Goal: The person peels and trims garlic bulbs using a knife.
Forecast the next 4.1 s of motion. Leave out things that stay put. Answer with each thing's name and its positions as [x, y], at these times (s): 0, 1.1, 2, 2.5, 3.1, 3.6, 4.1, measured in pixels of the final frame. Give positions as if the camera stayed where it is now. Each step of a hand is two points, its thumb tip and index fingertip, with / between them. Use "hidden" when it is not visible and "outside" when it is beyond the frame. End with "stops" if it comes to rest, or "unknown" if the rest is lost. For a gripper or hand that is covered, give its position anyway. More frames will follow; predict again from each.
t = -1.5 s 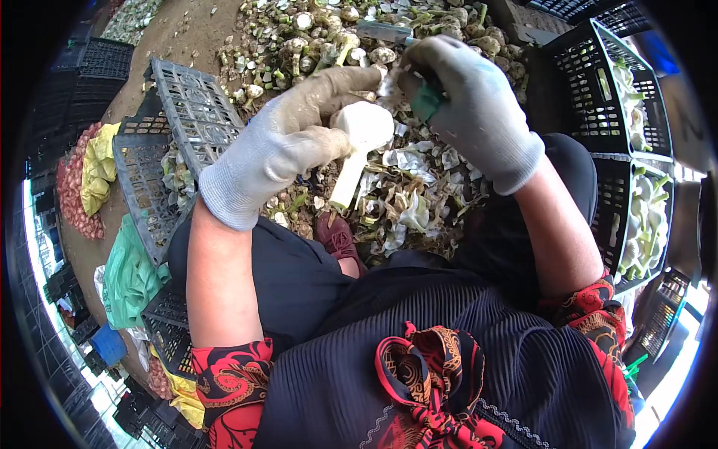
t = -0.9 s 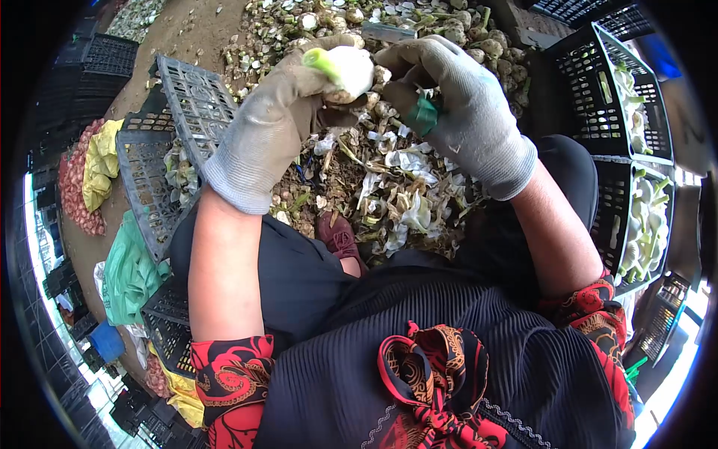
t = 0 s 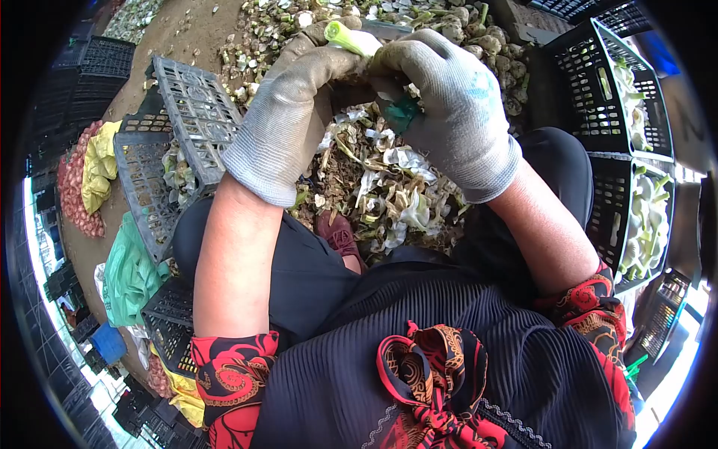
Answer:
garlic bulb with green stalk: [362, 51] [348, 63] [286, 50] [196, 72] hidden hidden hidden
left hand: [344, 64]/[372, 49] [323, 47]/[362, 41] [248, 40]/[300, 21] [159, 48]/[189, 19] [129, 79]/[147, 64] [125, 166]/[136, 153] [132, 157]/[145, 144]
right hand: [382, 90]/[381, 64] [392, 79]/[381, 41] [387, 91]/[367, 77] [376, 81]/[394, 76] [378, 142]/[382, 130] [292, 137]/[283, 135] [332, 148]/[331, 139]

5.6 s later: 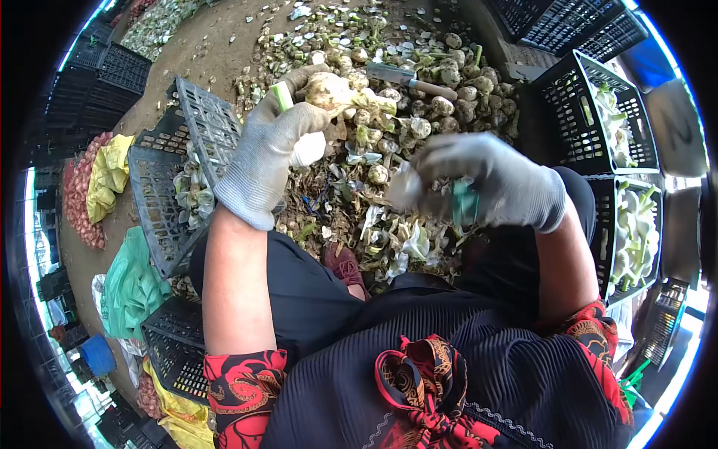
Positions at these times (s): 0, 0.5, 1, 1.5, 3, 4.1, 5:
garlic bulb with green stalk: [306, 147] [332, 180] [327, 193] [328, 186] [282, 156] [328, 158] [301, 158]
garlic bulb with green stalk: [329, 92] [369, 134] [365, 149] [356, 126] [292, 102] [344, 108] [308, 106]
left hand: [323, 110]/[327, 74] [349, 159]/[383, 105] [335, 183]/[368, 110] [363, 148]/[350, 109] [237, 96]/[295, 86] [306, 101]/[341, 98] [273, 91]/[321, 98]
right hand: [432, 213]/[417, 189] [398, 145]/[400, 121] [418, 166]/[391, 134] [392, 146]/[387, 117] [385, 197]/[390, 184] [378, 138]/[374, 120] [389, 230]/[383, 216]

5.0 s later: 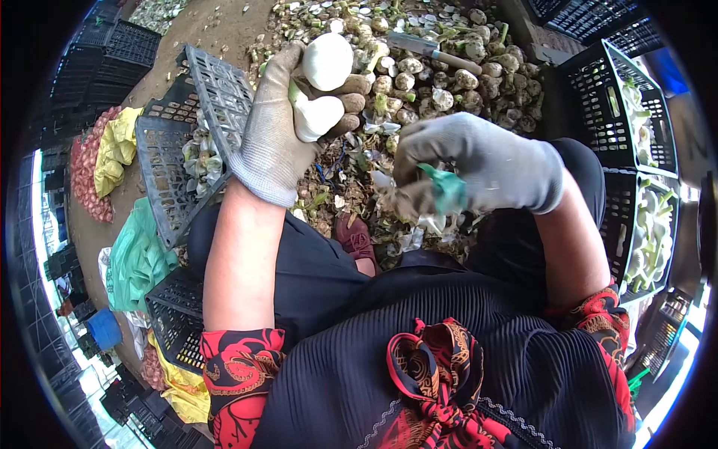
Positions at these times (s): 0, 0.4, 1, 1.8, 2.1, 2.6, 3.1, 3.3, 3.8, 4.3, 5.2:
garlic bulb with green stalk: [317, 116] [357, 141] [309, 103] [433, 76] [688, 135] hidden hidden hidden hidden hidden hidden
garlic bulb with green stalk: [328, 61] [377, 82] [302, 56] [465, 49] [681, 116] hidden hidden hidden hidden hidden hidden
garlic bulb with green stalk: hidden hidden hidden hidden hidden hidden [361, 94] [354, 51] [392, 78] [367, 86] [372, 106]
left hand: [289, 43]/[342, 54] [348, 66]/[367, 82] [265, 49]/[317, 40] [383, 39]/[372, 15] [312, 26]/[327, 14] [286, 20]/[314, 12] [299, 33]/[311, 32] [330, 32]/[368, 58] [375, 61]/[401, 93] [340, 59]/[377, 82] [384, 130]/[387, 69]
right hand: [413, 198]/[407, 182] [381, 126]/[394, 109] [391, 126]/[393, 115] [506, 29]/[435, 31] [636, 59]/[608, 33] [385, 130]/[379, 123] [384, 96]/[377, 96] [405, 82]/[393, 58] [414, 109]/[415, 79] [407, 90]/[385, 83] [417, 93]/[404, 96]

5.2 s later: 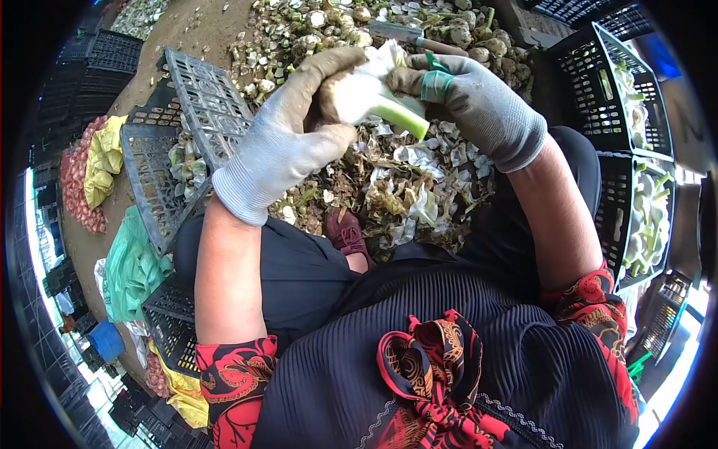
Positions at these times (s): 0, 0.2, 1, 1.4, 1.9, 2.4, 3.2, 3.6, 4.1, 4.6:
garlic bulb with green stalk: [350, 98] [348, 89] [322, 66] [339, 73] [329, 60] [259, 71] [287, 54] [277, 63] [261, 76] [297, 126]
left hand: [362, 122]/[363, 58] [351, 97]/[353, 82] [267, 58]/[324, 51] [302, 65]/[349, 46] [306, 54]/[332, 47] [216, 38]/[265, 23] [242, 11]/[274, 5] [242, 5]/[273, 3] [223, 21]/[252, 31] [307, 63]/[330, 55]
right hand: [398, 81]/[384, 85] [395, 73]/[377, 72] [388, 138]/[393, 107] [380, 98]/[380, 66] [384, 178]/[370, 159] [410, 58]/[412, 43] [366, 118]/[363, 104] [388, 118]/[384, 111] [375, 150]/[377, 140] [364, 79]/[358, 58]

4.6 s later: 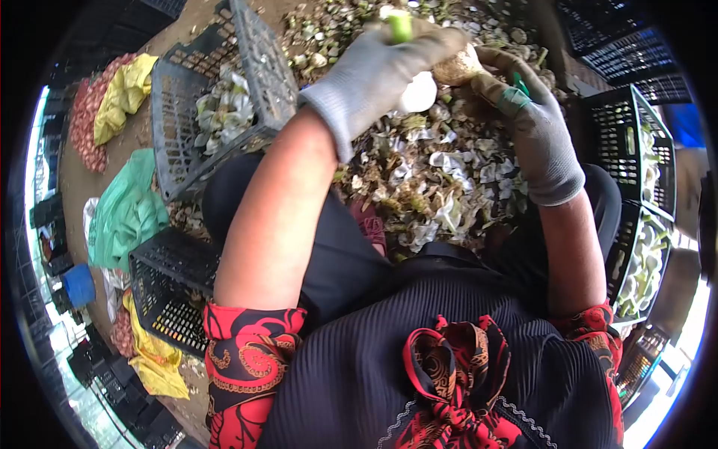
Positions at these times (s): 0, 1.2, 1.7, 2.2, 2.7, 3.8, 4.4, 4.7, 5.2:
garlic bulb with green stalk: [415, 92] [428, 119] [413, 124] [419, 133] [429, 131] [419, 113] [439, 120] [418, 103] [438, 123]
garlic bulb with green stalk: [454, 64] [476, 90] [467, 99] [458, 98] [473, 102] [457, 85] [483, 87] [451, 61] [471, 73]
left hand: [459, 43]/[461, 46] [482, 81]/[482, 72] [462, 105]/[468, 73] [480, 123]/[481, 80] [471, 85]/[469, 75] [450, 66]/[460, 66] [471, 59]/[485, 75] [426, 29]/[451, 51] [465, 47]/[465, 72]
right hand: [486, 77]/[474, 58] [494, 131]/[485, 93] [493, 137]/[475, 106] [494, 109]/[483, 97] [532, 83]/[501, 70] [486, 109]/[491, 88] [514, 116]/[513, 107] [502, 178]/[505, 170] [480, 115]/[490, 88]

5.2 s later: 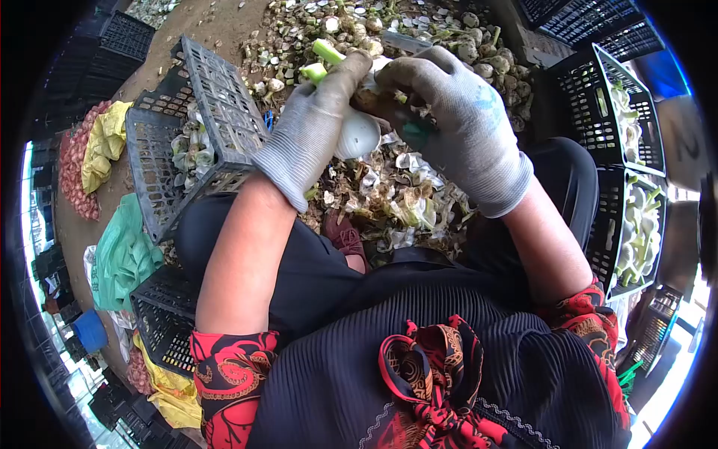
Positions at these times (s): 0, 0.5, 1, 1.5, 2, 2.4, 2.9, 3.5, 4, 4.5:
garlic bulb with green stalk: [355, 135] [347, 132] [321, 101] [443, 76] hidden hidden hidden hidden hidden hidden
garlic bulb with green stalk: [376, 76] [369, 85] [332, 53] [474, 53] hidden hidden hidden hidden hidden hidden
garlic bulb with brown stalk: hidden hidden hidden hidden hidden hidden hidden [439, 77] [441, 94] [430, 82]
left hand: [359, 53]/[378, 75] [365, 64]/[358, 80] [300, 32]/[342, 44] [436, 29]/[417, 13] [404, 31]/[406, 23] [369, 10]/[387, 12] [350, 22]/[364, 29] [447, 52]/[454, 72] [458, 61]/[476, 95] [437, 65]/[435, 67]
right hand: [394, 116]/[393, 86] [391, 114]/[391, 96] [396, 142]/[397, 125] [507, 39]/[434, 34] [528, 49]/[504, 41] [445, 102]/[444, 82] [416, 83]/[424, 63] [453, 111]/[452, 88] [461, 128]/[464, 109] [460, 103]/[458, 79]

